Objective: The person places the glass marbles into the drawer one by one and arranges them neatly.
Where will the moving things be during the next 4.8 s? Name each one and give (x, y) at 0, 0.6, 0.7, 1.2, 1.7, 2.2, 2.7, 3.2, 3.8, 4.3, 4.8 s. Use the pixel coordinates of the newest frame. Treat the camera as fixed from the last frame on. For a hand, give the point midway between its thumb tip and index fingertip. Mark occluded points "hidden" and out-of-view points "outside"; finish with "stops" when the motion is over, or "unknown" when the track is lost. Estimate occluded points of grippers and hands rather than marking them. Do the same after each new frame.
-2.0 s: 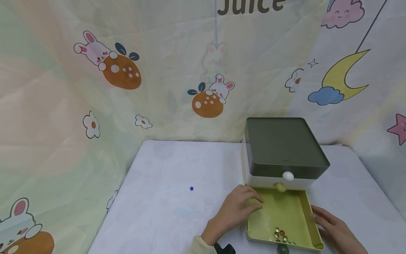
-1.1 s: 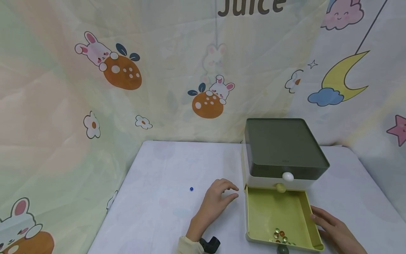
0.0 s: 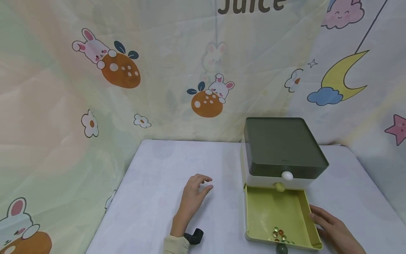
blue glass marble: (189, 188) (189, 188) (189, 188) (189, 188) (189, 188) (186, 188) (197, 185) (216, 186) (246, 194) (268, 202) (276, 207)
left hand: (214, 185) (203, 184) (202, 185) (195, 186) (190, 189) (188, 191) (200, 187) (219, 189) (251, 198) (272, 206) (281, 210)

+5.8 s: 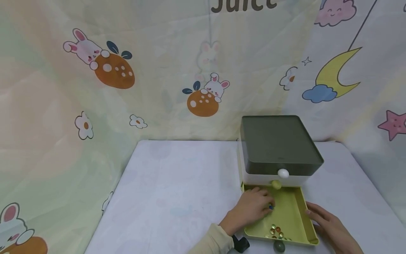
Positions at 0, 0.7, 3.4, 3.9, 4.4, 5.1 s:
blue glass marble: (271, 207) (266, 210) (273, 223) stops
light green plastic drawer: (277, 215) (277, 215) hidden hidden (276, 210) (275, 201)
left hand: (275, 210) (271, 215) (251, 146) stops

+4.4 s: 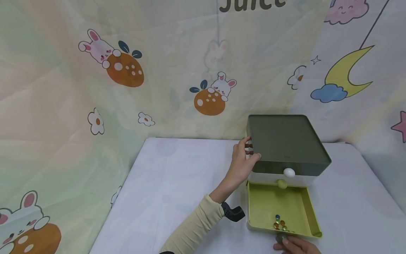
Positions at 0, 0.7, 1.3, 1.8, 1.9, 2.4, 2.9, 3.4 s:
light green plastic drawer: (282, 210) (280, 201) (279, 195) (278, 191) (278, 191) (277, 189) stops
right hand: (280, 243) (279, 224) (277, 215) (278, 205) (278, 204) (276, 200) (276, 196) (276, 196)

